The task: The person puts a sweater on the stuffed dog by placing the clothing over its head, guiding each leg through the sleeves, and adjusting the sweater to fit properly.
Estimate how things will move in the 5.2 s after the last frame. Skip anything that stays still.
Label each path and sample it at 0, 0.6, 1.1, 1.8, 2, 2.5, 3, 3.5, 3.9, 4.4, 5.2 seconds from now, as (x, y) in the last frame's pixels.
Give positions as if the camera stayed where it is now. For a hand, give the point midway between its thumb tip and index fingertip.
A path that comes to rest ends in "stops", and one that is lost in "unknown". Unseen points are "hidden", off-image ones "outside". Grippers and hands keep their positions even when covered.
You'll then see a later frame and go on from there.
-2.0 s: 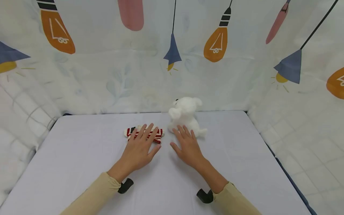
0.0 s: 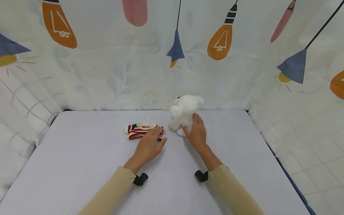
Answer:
white stuffed dog: (185, 115) (184, 117) (186, 117) (186, 118) (184, 120) (181, 123) (175, 120) (178, 120) (181, 120) (176, 120) (177, 121)
left hand: (159, 135) (161, 134) (161, 130) (159, 124) (159, 122) (167, 125) (164, 123) (167, 124) (173, 127) (171, 124) (167, 120)
right hand: (184, 121) (184, 122) (184, 122) (182, 124) (181, 125) (181, 132) (177, 123) stops

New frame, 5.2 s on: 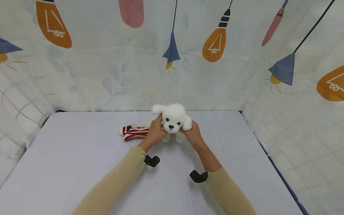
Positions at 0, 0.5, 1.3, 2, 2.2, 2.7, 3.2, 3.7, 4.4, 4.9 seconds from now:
red and white striped sweater: (138, 132) (138, 132) (138, 132) (142, 131) (142, 131) (148, 136) (151, 142) (149, 144) (151, 148) (152, 144)
left hand: (163, 121) (163, 121) (150, 130) (138, 131) (138, 131) (139, 137) (143, 143) (140, 140) (145, 146) (140, 138)
right hand: (173, 125) (173, 123) (178, 132) (165, 141) (164, 141) (158, 142) (149, 142) (148, 140) (146, 145) (146, 139)

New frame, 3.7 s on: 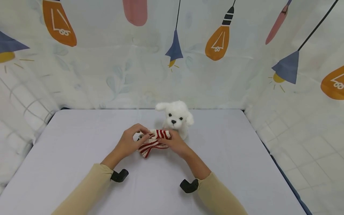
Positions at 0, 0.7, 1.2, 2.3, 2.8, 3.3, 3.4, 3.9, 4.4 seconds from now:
red and white striped sweater: (152, 142) (154, 145) (155, 141) (163, 141) (163, 138) (165, 135) (166, 135) (174, 125) (175, 125)
left hand: (144, 137) (148, 143) (143, 135) (153, 135) (153, 136) (158, 130) (159, 129) (165, 123) (164, 124)
right hand: (151, 138) (149, 142) (149, 137) (156, 133) (162, 129) (160, 132) (161, 131) (172, 122) (174, 124)

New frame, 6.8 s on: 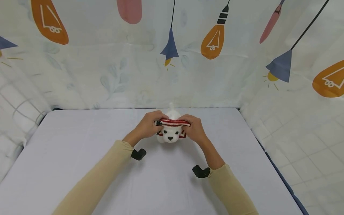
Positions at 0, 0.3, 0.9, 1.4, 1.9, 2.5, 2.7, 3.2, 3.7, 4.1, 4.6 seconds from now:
white stuffed dog: (171, 128) (172, 130) (172, 128) (171, 129) (169, 128) (169, 129) (168, 128) (167, 128) (168, 121) stops
red and white striped sweater: (172, 124) (173, 123) (173, 121) (171, 123) (168, 121) (164, 124) (161, 126) (160, 128) (168, 127) (171, 117) (172, 118)
left hand: (161, 124) (162, 125) (161, 120) (160, 126) (156, 123) (155, 125) (151, 124) (151, 125) (152, 121) (157, 124) (156, 125)
right hand: (175, 124) (176, 127) (175, 123) (172, 128) (172, 123) (172, 126) (172, 125) (172, 128) (172, 120) (170, 123) (168, 121)

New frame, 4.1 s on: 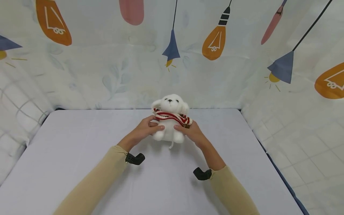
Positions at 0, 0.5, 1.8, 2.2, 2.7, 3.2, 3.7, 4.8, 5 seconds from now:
left hand: (158, 124) (157, 126) (154, 122) (152, 124) (158, 132) (156, 132) (148, 124) (149, 121) (147, 120)

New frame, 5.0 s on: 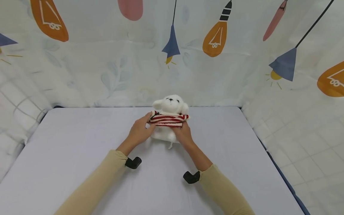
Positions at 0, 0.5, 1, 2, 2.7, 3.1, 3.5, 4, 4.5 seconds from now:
left hand: (147, 118) (145, 120) (149, 126) (150, 118) (146, 120) (150, 127) (151, 127) (151, 123) (152, 125)

